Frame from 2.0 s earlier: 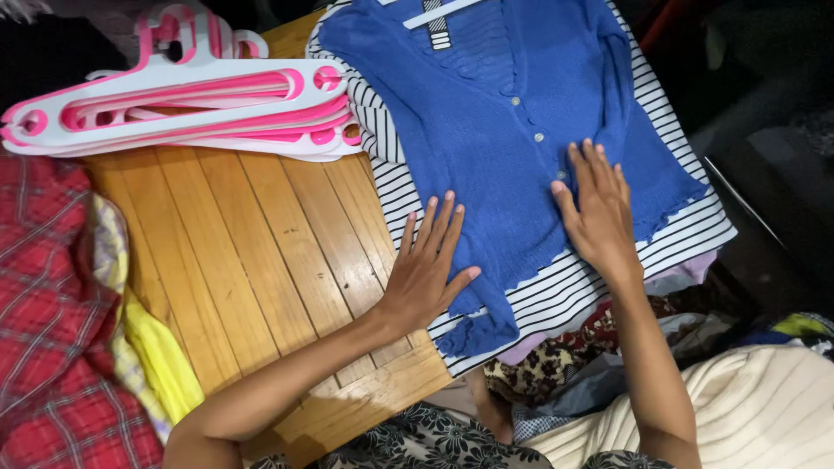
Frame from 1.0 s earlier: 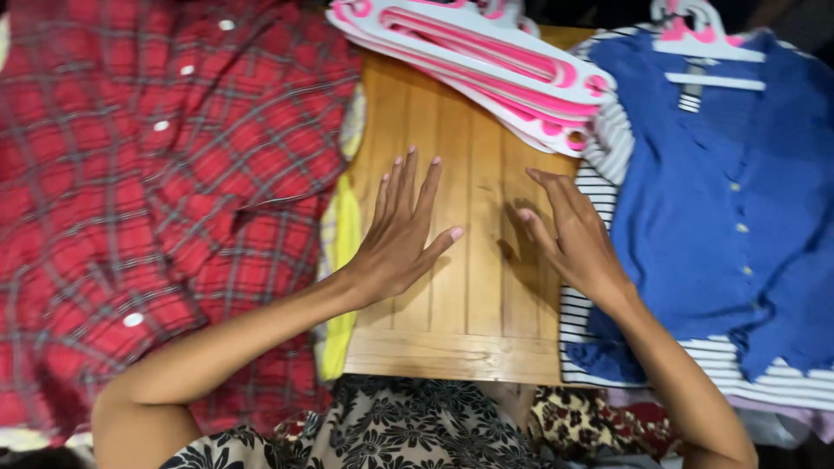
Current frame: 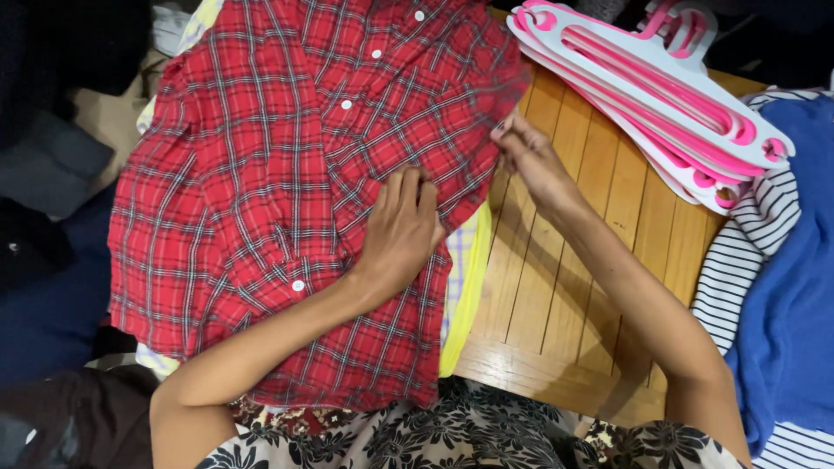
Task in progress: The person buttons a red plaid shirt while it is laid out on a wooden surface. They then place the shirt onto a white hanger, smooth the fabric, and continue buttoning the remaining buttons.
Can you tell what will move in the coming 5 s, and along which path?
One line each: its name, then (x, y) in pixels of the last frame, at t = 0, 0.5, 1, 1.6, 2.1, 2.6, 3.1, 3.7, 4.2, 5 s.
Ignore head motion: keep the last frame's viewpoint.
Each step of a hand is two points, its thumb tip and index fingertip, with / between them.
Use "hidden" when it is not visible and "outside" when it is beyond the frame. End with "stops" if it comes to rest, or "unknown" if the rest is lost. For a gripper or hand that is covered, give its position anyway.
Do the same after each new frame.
red plaid shirt: (317, 195) (316, 199) (331, 210) (431, 218) (536, 237) (532, 236) (541, 229) (558, 253) (609, 220) (572, 237)
left hand: (432, 219)/(429, 199) (431, 210)/(434, 199) (463, 229)/(457, 221) (468, 255)/(465, 218) (477, 300)/(488, 272) (511, 136)/(483, 115) (457, 112)/(456, 69) (512, 186)/(564, 116) (555, 75)/(619, 19) (593, 200)/(595, 169)
right hand: (499, 134)/(501, 143) (456, 114)/(452, 114) (510, 118)/(486, 120) (593, 154)/(614, 166) (702, 186)/(697, 186) (676, 182)/(690, 176) (606, 149)/(636, 125) (622, 216)/(591, 167) (807, 170)/outside (609, 184)/(613, 162)

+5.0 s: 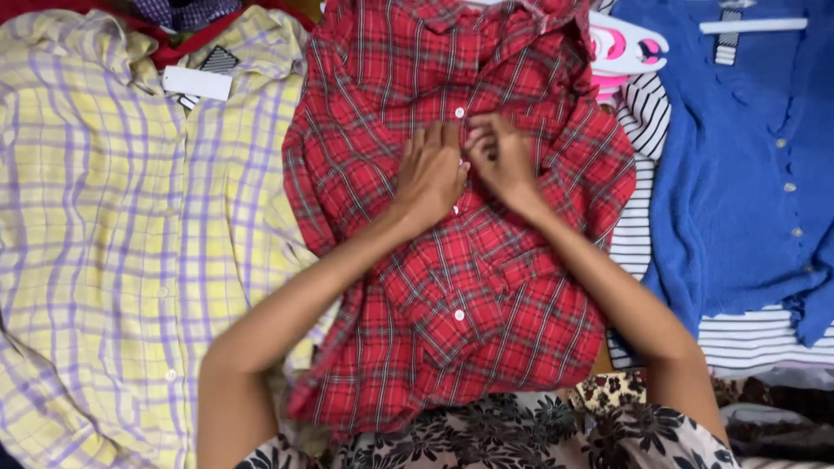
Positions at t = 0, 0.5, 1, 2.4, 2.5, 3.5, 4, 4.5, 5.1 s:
red plaid shirt: (456, 215) (464, 227) (469, 243) (470, 228) (470, 228) (469, 223) stops
left hand: (465, 169)/(456, 137) (434, 216)/(446, 191) (452, 188)/(450, 184) (461, 189)/(456, 187) (460, 189)/(456, 187) (458, 187)/(474, 152) (423, 152)/(424, 142) (450, 160)/(428, 103) (463, 203)/(457, 209)
right hand: (477, 147)/(471, 123) (465, 209)/(468, 187) (467, 190)/(469, 180) (474, 184)/(472, 183) (474, 184)/(471, 183) (475, 184)/(472, 181) (460, 223)/(470, 219) (476, 211)/(480, 165) (469, 196)/(473, 183)

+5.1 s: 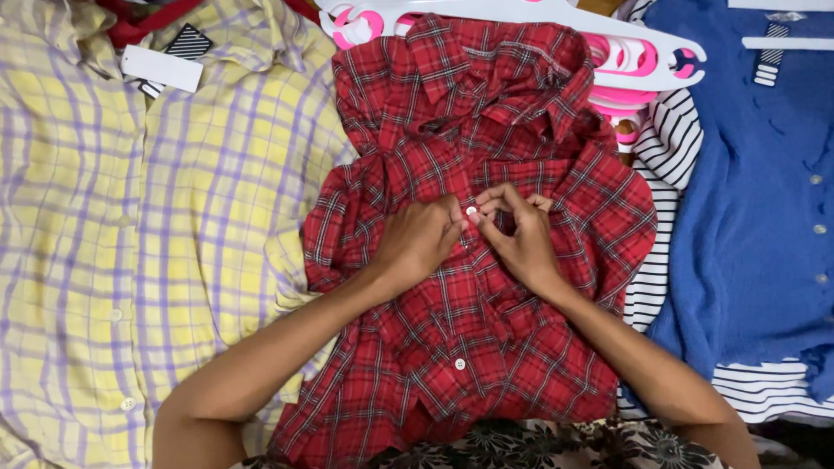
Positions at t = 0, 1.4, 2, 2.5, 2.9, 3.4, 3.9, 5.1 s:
left hand: (463, 229)/(456, 234) (465, 225)/(456, 226) (446, 260)/(453, 221) (375, 195)/(393, 203) (389, 182)/(393, 174) (470, 261)/(437, 284) (452, 256)/(460, 219) (460, 236)/(461, 228)
right hand: (470, 219)/(476, 204) (473, 219)/(473, 215) (486, 218)/(483, 189) (482, 217)/(490, 185) (482, 241)/(488, 230) (580, 174)/(575, 160) (531, 245)/(534, 212) (485, 230)/(488, 213)

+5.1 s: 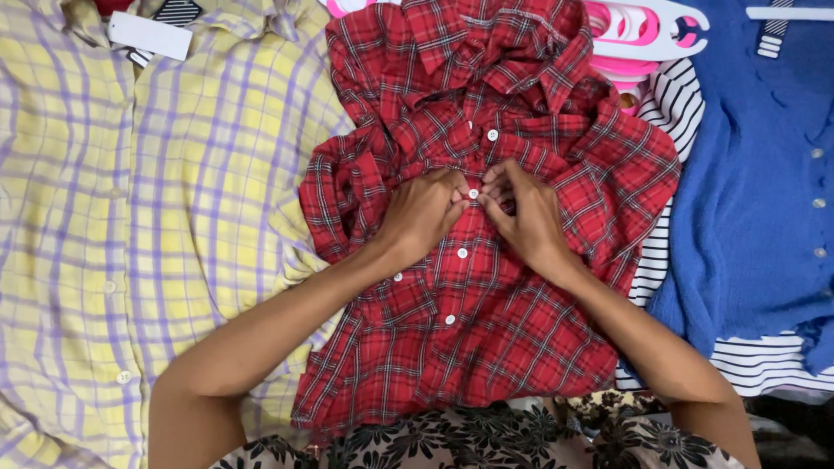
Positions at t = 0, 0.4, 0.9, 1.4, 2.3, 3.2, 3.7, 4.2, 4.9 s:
red plaid shirt: (472, 215) (472, 214) (472, 214) (472, 214) (491, 202) (487, 203) (489, 203) (490, 203) (493, 198)
left hand: (459, 210)/(461, 202) (462, 207)/(460, 207) (471, 203)/(470, 201) (473, 206)/(467, 206) (462, 262)/(453, 250) (441, 220)/(446, 210) (460, 225)/(453, 223) (468, 226)/(455, 224) (482, 252)/(476, 213)
right hand: (484, 204)/(488, 186) (484, 205)/(495, 173) (485, 202)/(504, 167) (482, 204)/(505, 166) (508, 152)/(522, 139) (477, 230)/(485, 220) (488, 218)/(482, 214) (486, 220)/(481, 220) (494, 173)/(491, 166)

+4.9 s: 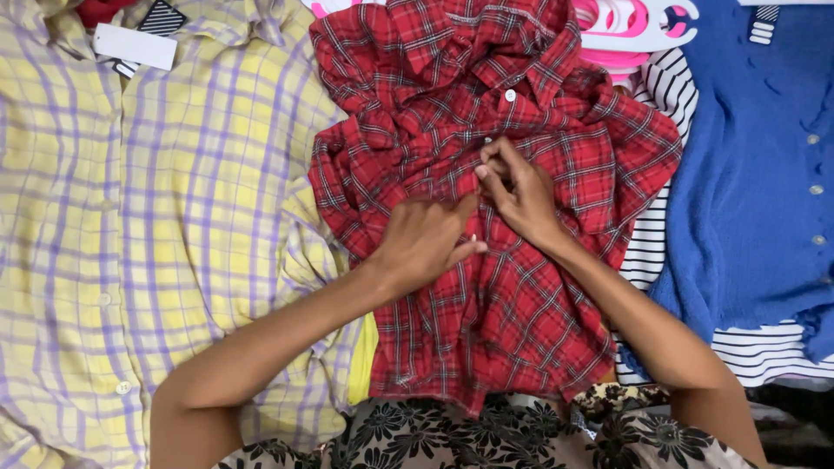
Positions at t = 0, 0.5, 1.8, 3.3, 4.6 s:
red plaid shirt: (485, 195) (481, 184) stops
left hand: (475, 250)/(468, 211) (413, 190)/(418, 188) (452, 234)/(443, 218) (459, 218)/(455, 222) (474, 202)/(462, 200)
right hand: (486, 171)/(482, 164) (465, 233)/(482, 197) (522, 206)/(472, 206) (475, 211)/(480, 206) (475, 224)/(480, 218)

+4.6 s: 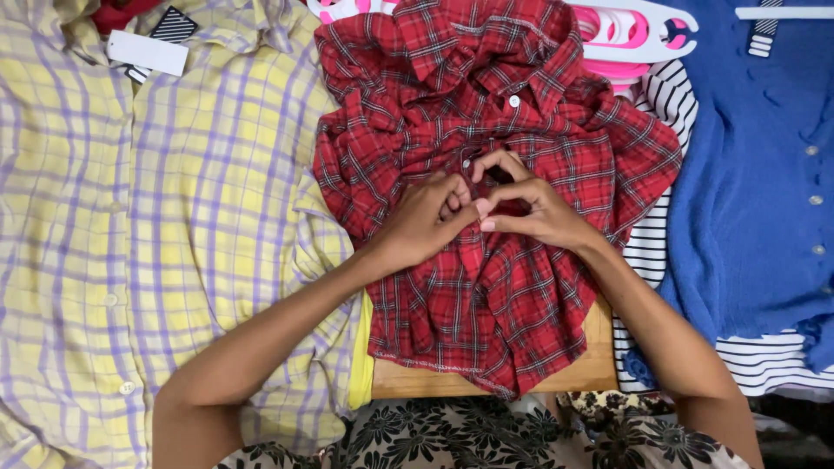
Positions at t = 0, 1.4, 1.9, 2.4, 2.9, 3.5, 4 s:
red plaid shirt: (485, 189) (485, 194) (485, 200) (486, 201) (478, 208) (480, 230) (480, 237)
left hand: (477, 207)/(465, 204) (433, 188)/(459, 162) (418, 258)/(376, 255) (409, 170)/(454, 147) (416, 214)/(381, 210) (391, 203)/(413, 161) (394, 198)/(432, 145)
right hand: (478, 229)/(483, 223) (513, 174)/(505, 172) (508, 163)/(499, 141) (578, 149)/(608, 154) (536, 142)/(549, 148) (554, 136)/(604, 98) (662, 100)/(650, 111)

